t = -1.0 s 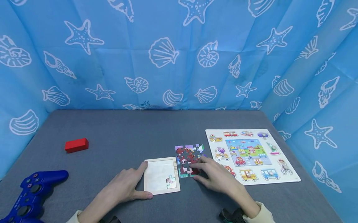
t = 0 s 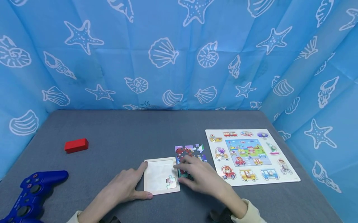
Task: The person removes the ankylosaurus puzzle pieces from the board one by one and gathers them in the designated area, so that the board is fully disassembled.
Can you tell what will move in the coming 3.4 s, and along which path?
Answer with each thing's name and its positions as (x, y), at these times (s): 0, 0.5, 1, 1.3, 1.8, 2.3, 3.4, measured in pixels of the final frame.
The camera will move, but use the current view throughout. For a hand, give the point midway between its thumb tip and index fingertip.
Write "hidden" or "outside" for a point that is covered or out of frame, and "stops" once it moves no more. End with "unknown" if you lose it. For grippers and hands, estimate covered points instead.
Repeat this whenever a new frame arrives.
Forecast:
green corner jigsaw piece: (171, 182) (172, 183) (171, 184) (171, 185) (171, 185) (175, 183) (205, 169)
right hand: (179, 175) (172, 186) (171, 187) (171, 188) (171, 188) (175, 184) (206, 168)

